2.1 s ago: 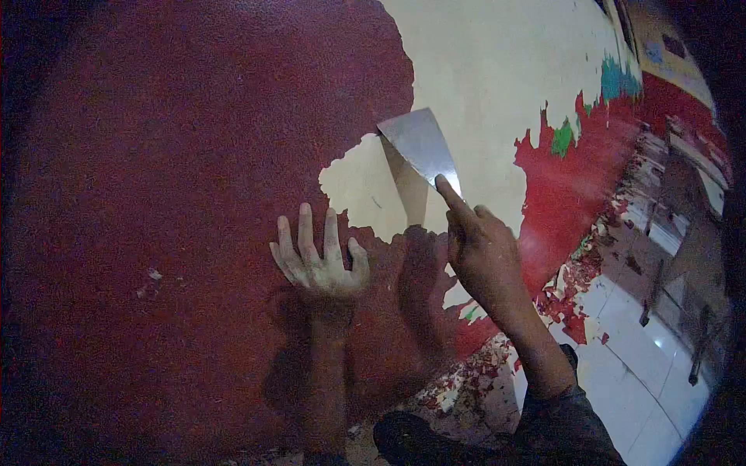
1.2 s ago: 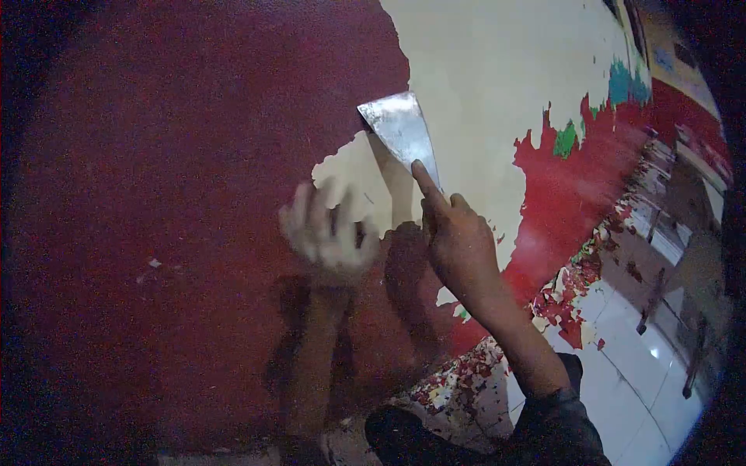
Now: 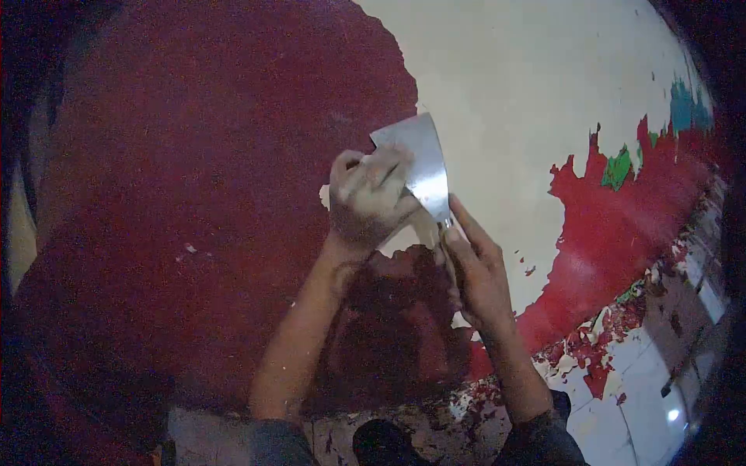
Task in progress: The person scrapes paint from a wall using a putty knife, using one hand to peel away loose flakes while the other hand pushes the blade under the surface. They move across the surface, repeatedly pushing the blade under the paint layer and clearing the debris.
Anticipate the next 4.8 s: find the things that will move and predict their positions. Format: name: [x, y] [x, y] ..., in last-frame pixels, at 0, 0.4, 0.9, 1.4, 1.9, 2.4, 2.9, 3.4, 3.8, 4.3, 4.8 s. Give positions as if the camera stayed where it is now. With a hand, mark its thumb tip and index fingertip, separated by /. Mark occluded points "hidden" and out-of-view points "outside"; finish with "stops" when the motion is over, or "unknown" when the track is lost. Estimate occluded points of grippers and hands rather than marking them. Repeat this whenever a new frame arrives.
metal putty knife: [431, 185] [441, 211] [443, 185] [453, 190] [463, 180] [452, 163] [456, 153] [461, 150] [469, 184] [471, 184] [466, 177]
left hand: [423, 206]/[411, 167] [419, 215]/[416, 188] [420, 186]/[421, 162] [435, 203]/[432, 173] [438, 184]/[436, 155] [430, 175]/[430, 147] [430, 151]/[433, 131] [435, 152]/[437, 121] [437, 176]/[444, 162] [440, 183]/[444, 158] [431, 177]/[440, 150]
right hand: [452, 239]/[452, 210] [460, 256]/[459, 229] [465, 238]/[465, 209] [476, 244]/[471, 215] [487, 230]/[480, 198] [480, 221]/[476, 193] [480, 199]/[476, 168] [488, 200]/[480, 167] [490, 225]/[486, 196] [490, 221]/[488, 186] [490, 227]/[487, 193]

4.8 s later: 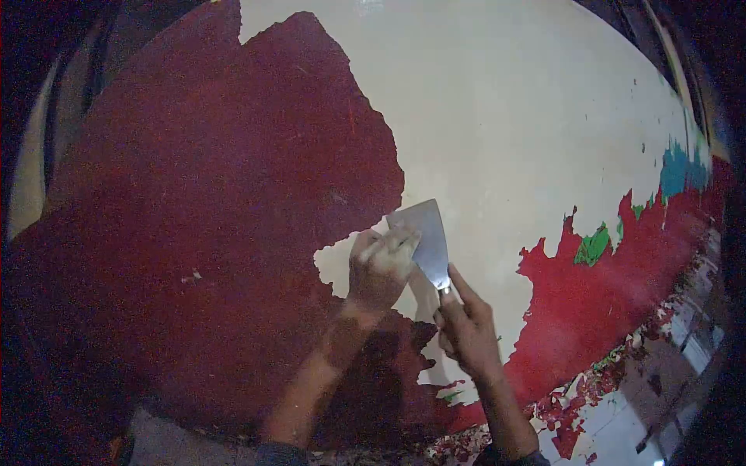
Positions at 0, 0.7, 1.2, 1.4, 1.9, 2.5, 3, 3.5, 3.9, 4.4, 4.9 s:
metal putty knife: [434, 260] [434, 274] [427, 283] [424, 285] [407, 271] [403, 269] [388, 279] [381, 282] [379, 296] [347, 268] [354, 282]
left hand: [405, 256]/[415, 235] [402, 261]/[411, 243] [404, 282]/[409, 268] [396, 283]/[400, 271] [381, 268]/[383, 258] [372, 262]/[374, 253] [361, 273]/[367, 258] [354, 278]/[358, 258] [353, 288]/[352, 266] [342, 287]/[341, 267] [335, 295]/[336, 277]
right hand: [447, 303]/[452, 274] [444, 305]/[449, 276] [437, 316]/[442, 289] [437, 324]/[443, 296] [422, 314]/[427, 290] [415, 311]/[421, 283] [399, 320]/[407, 293] [393, 323]/[402, 299] [387, 328]/[398, 303] [362, 308]/[370, 275] [366, 322]/[377, 293]

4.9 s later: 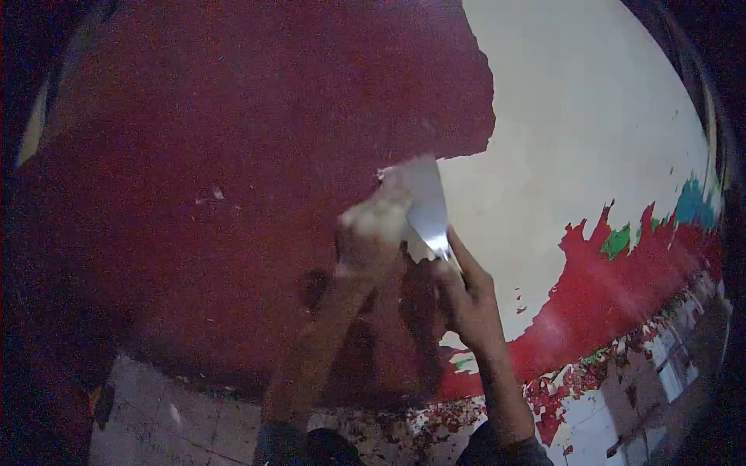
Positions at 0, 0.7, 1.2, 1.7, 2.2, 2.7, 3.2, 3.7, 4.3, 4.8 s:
metal putty knife: [430, 221] [420, 211] [418, 232] [416, 227] [422, 248] [426, 243] [430, 241] [457, 200] [449, 239] [460, 230]
left hand: [403, 233]/[408, 212] [395, 224]/[401, 204] [393, 231]/[400, 212] [395, 215]/[404, 199] [410, 223]/[419, 208] [411, 217]/[425, 203] [419, 208]/[430, 200] [439, 173]/[450, 166] [431, 205]/[442, 197] [448, 194]/[458, 189]
right hand: [445, 268]/[451, 238] [432, 255]/[440, 224] [420, 274]/[434, 243] [415, 266]/[430, 236] [422, 275]/[437, 249] [417, 277]/[444, 246] [423, 281]/[438, 254] [452, 247]/[467, 216] [445, 273]/[461, 245] [459, 271]/[464, 246]

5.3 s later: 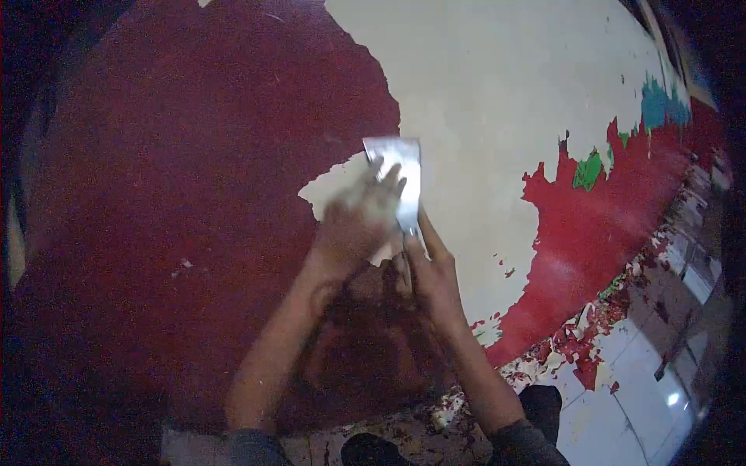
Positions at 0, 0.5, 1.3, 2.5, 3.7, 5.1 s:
metal putty knife: [406, 202] [412, 221] [412, 179] hidden [481, 63] [450, 60]
left hand: [390, 206]/[400, 179] [397, 225]/[404, 184] [393, 183]/[399, 145] [334, 436]/[312, 419] [511, 56]/[432, 64] [466, 34]/[416, 48]
right hand: [411, 245]/[418, 219] [419, 252]/[423, 231] [421, 213]/[427, 186] [526, 400]/[521, 410] [541, 62]/[532, 89] [522, 74]/[504, 76]

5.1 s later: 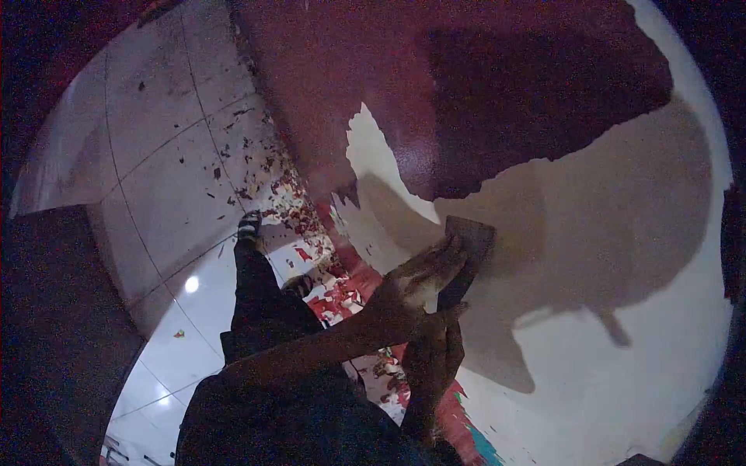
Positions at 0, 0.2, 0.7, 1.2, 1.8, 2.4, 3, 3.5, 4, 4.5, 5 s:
metal putty knife: [459, 277] [458, 263] [450, 247] [450, 256] [447, 268] [442, 274] [434, 251] [432, 258] [429, 263] [423, 247] [412, 223]
left hand: [460, 311]/[460, 254] [454, 293]/[456, 237] [452, 289]/[452, 240] [443, 312]/[448, 260] [438, 290]/[442, 231] [434, 293]/[438, 246] [432, 282]/[434, 232] [430, 283]/[429, 230] [428, 284]/[426, 235] [409, 265]/[414, 226] [419, 274]/[424, 229]
right hand: [421, 331]/[434, 315] [418, 328]/[430, 312] [418, 325]/[431, 311] [420, 309]/[426, 300] [416, 318]/[416, 314] [403, 307]/[409, 299] [401, 303]/[406, 293] [399, 301]/[405, 290] [397, 304]/[406, 292] [387, 286]/[393, 277] [390, 271]/[395, 264]

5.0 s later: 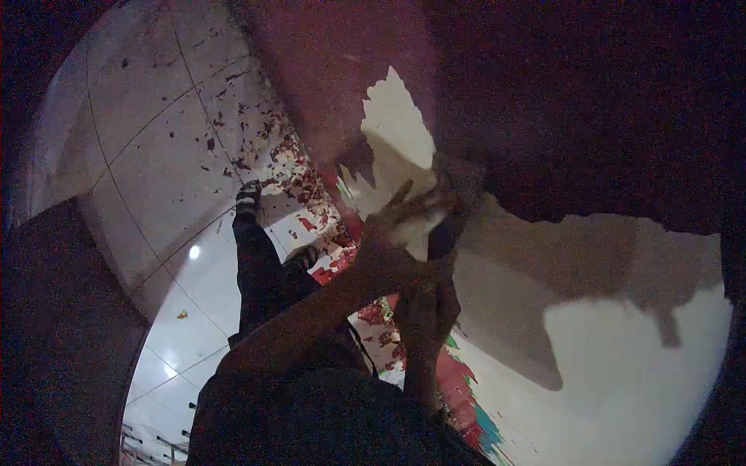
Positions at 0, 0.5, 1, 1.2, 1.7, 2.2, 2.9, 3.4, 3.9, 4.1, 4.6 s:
metal putty knife: [449, 225] [471, 262] [470, 259] [473, 274] [472, 276] [477, 275] [470, 238] [489, 264] [501, 292] [502, 290] [503, 276]
left hand: [455, 289]/[465, 237] [462, 306]/[476, 243] unknown
right hand: [419, 281]/[425, 271] [430, 317]/[436, 303] [423, 315]/[432, 305] [449, 294]/[424, 291] [424, 310]/[426, 298] [430, 311]/[428, 296] [432, 301]/[425, 291] [441, 314]/[441, 300] [447, 326]/[445, 311] [436, 314]/[408, 311] [441, 322]/[432, 312]

